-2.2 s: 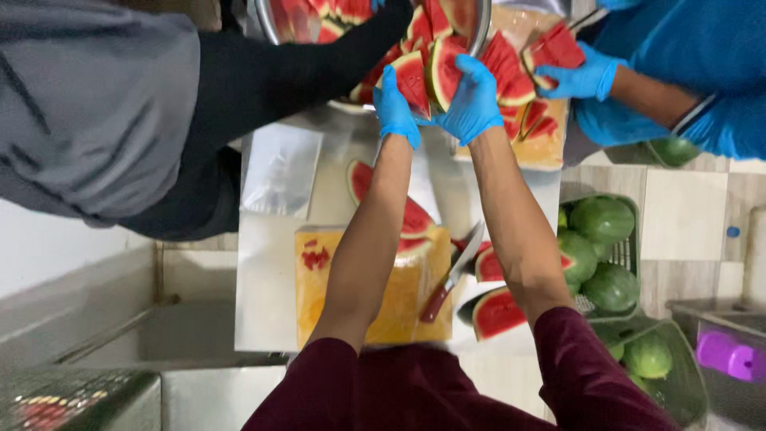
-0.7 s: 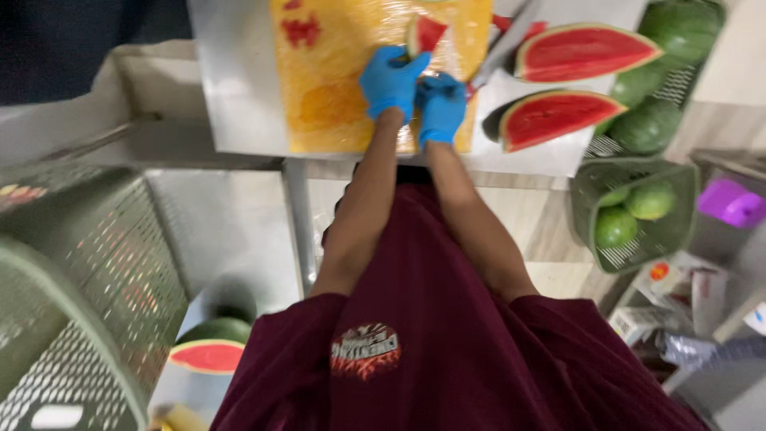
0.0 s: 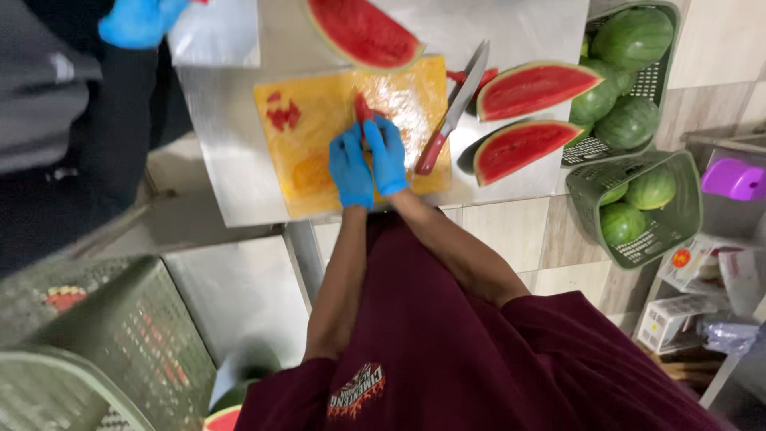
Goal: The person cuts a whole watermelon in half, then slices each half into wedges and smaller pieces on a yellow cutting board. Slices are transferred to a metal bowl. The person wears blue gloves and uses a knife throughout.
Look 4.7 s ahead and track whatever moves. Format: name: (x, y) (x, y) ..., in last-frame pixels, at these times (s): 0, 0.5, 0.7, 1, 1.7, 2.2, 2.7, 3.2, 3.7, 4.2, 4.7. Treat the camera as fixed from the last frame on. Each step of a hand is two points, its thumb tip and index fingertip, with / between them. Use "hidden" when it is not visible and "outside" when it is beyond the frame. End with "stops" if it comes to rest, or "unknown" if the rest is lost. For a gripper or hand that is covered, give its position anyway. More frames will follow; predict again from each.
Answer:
red-handled knife: (455, 110) (455, 110) (455, 110) (455, 110) (450, 63) (492, 54) (478, 23) (426, 115) (403, 105) stops
large watermelon wedge: (363, 30) (355, 37) (352, 36) (369, 35) (395, 86) (395, 86) outside (336, 177) (354, 183) (335, 192) (335, 192)
left hand: (351, 127)/(358, 124) outside outside outside/(306, 14) (306, 115)/(289, 88) outside unknown

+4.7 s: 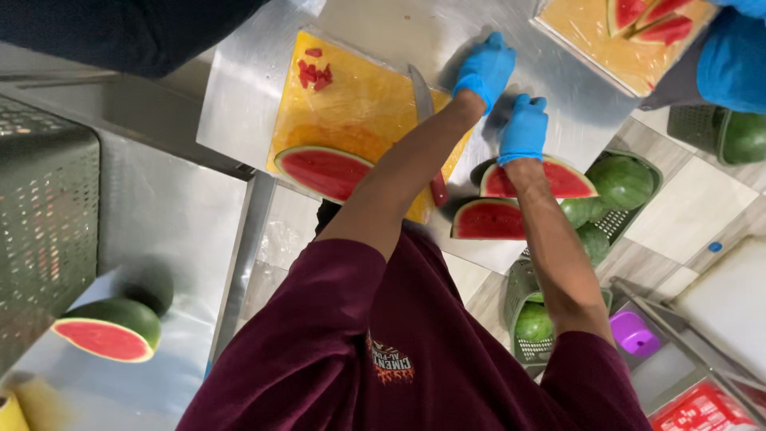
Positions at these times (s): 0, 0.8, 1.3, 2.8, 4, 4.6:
red-handled knife: (425, 117) (425, 117) (425, 117) (425, 117) (389, 189) (390, 193)
large watermelon wedge: (326, 172) (326, 172) (326, 172) (331, 189) (365, 169) (362, 170)
left hand: (505, 47)/(511, 44) (456, 31)/(455, 7) (278, 108)/(273, 94) (289, 138)/(304, 114) (296, 138)/(314, 139) (295, 135)/(314, 136)
right hand: (508, 94)/(512, 85) (491, 81)/(491, 60) (406, 145)/(393, 134) (286, 59)/(283, 54) (370, 232)/(384, 233) (373, 236)/(385, 239)

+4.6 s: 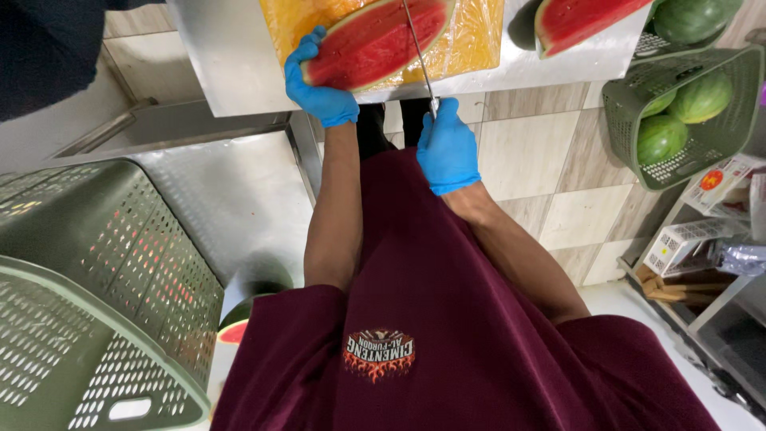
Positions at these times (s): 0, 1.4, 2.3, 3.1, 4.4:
red-handled knife: (421, 62) (413, 60) (409, 36) (417, 37) (382, 69)
large watermelon wedge: (377, 43) (370, 48) (350, 55) (364, 30) (353, 52)
left hand: (292, 54)/(310, 43) (288, 55)/(306, 45) (288, 31)/(311, 25) (358, 66)/(321, 3) (350, 88)/(306, 39)
right hand: (426, 119)/(440, 115) (416, 108)/(430, 102) (418, 88)/(426, 79) (423, 94)/(429, 84) (402, 125)/(409, 115)

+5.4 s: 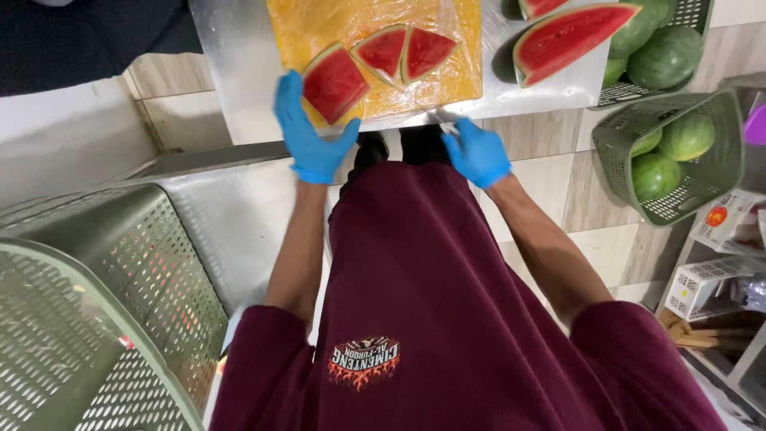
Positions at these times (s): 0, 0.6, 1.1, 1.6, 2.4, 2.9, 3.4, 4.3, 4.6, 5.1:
red-handled knife: (413, 96) (511, 73) (453, 60) (452, 70) (446, 66) (436, 65) (434, 46) (594, 39) (511, 51) (498, 45)
watermelon end piece: (426, 53) (420, 30) (433, 54) (447, 55) (444, 48) (435, 48) (438, 37) outside outside outside
triangular watermelon piece: (382, 51) (382, 51) (382, 51) (382, 51) (382, 51) (382, 51) (382, 51) (382, 51) (382, 40) (423, 57)
left hand: (357, 115)/(301, 74) (431, 38)/outside (439, 59)/(412, 43) (431, 42)/(412, 37) (431, 41)/(408, 31) (437, 74)/(407, 46) (438, 65)/(405, 41) outside (401, 71)/(352, 1) (432, 84)/(390, 45)
right hand: (447, 137)/(456, 126) (499, 130)/(497, 126) (459, 100)/(466, 76) (456, 100)/(464, 79) (451, 96)/(464, 87) (451, 96)/(465, 91) (439, 77)/(449, 67) (549, 98)/(550, 93) (509, 107)/(508, 97) (491, 110)/(494, 106)

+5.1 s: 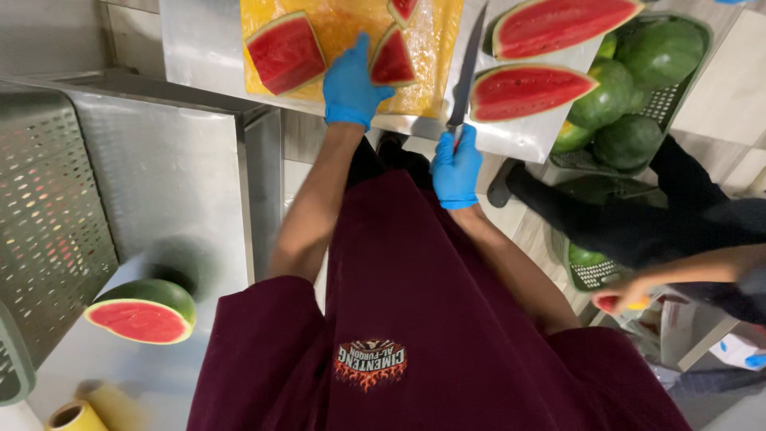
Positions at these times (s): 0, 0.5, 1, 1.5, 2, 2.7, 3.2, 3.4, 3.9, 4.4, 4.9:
red-handled knife: (467, 74) (465, 90) (402, 73) (396, 77) (392, 75) (389, 84) (423, 57) (401, 91) (344, 79) (362, 103) (357, 98)
large watermelon wedge: (285, 53) (285, 53) (285, 53) (285, 53) (285, 53) (285, 53) (285, 53) (285, 53) (304, 59) (322, 75) (322, 71)
triangular watermelon piece: (391, 60) (391, 58) (391, 55) (392, 60) (391, 59) (385, 56) (383, 36) stops
right hand: (445, 135)/(449, 132) (443, 139)/(447, 135) (400, 102)/(410, 86) (393, 112)/(404, 96) (392, 112)/(402, 103) (377, 106)/(398, 92) (425, 94)/(439, 88) (405, 149)/(412, 139) (361, 134)/(373, 127) (371, 155)/(382, 148) (368, 151)/(379, 148)

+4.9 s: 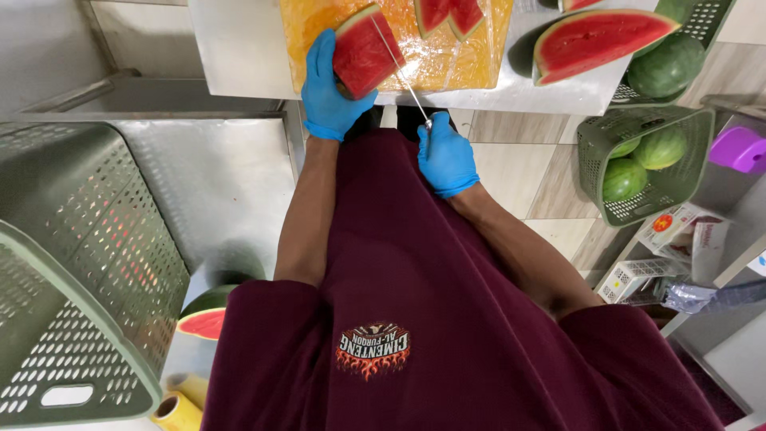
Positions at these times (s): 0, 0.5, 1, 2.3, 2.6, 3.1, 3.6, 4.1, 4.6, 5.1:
red-handled knife: (403, 74) (398, 65) (384, 26) (400, 67) (388, 45) (375, 20) (403, 31) (410, 42) (392, 61) (389, 61)
large watermelon wedge: (366, 51) (368, 56) (364, 45) (363, 42) (364, 44) (355, 36) (350, 36) (356, 35) stops
thin watermelon slice: hidden hidden hidden hidden hidden (385, 18) (391, 13) (411, 10) stops
left hand: (374, 86)/(331, 31) (376, 86)/(332, 39) (372, 79)/(323, 24) (375, 75)/(329, 19) (377, 75)/(330, 22) (375, 68)/outside (368, 71)/outside (371, 71)/(325, 3) stops
right hand: (421, 130)/(432, 124) (411, 105)/(424, 100) (400, 74)/(414, 63) (418, 124)/(429, 117) (401, 95)/(415, 87) (392, 65)/(407, 56) (416, 80)/(428, 73) (425, 87)/(437, 80) (412, 120)/(425, 115) (409, 120)/(422, 118)

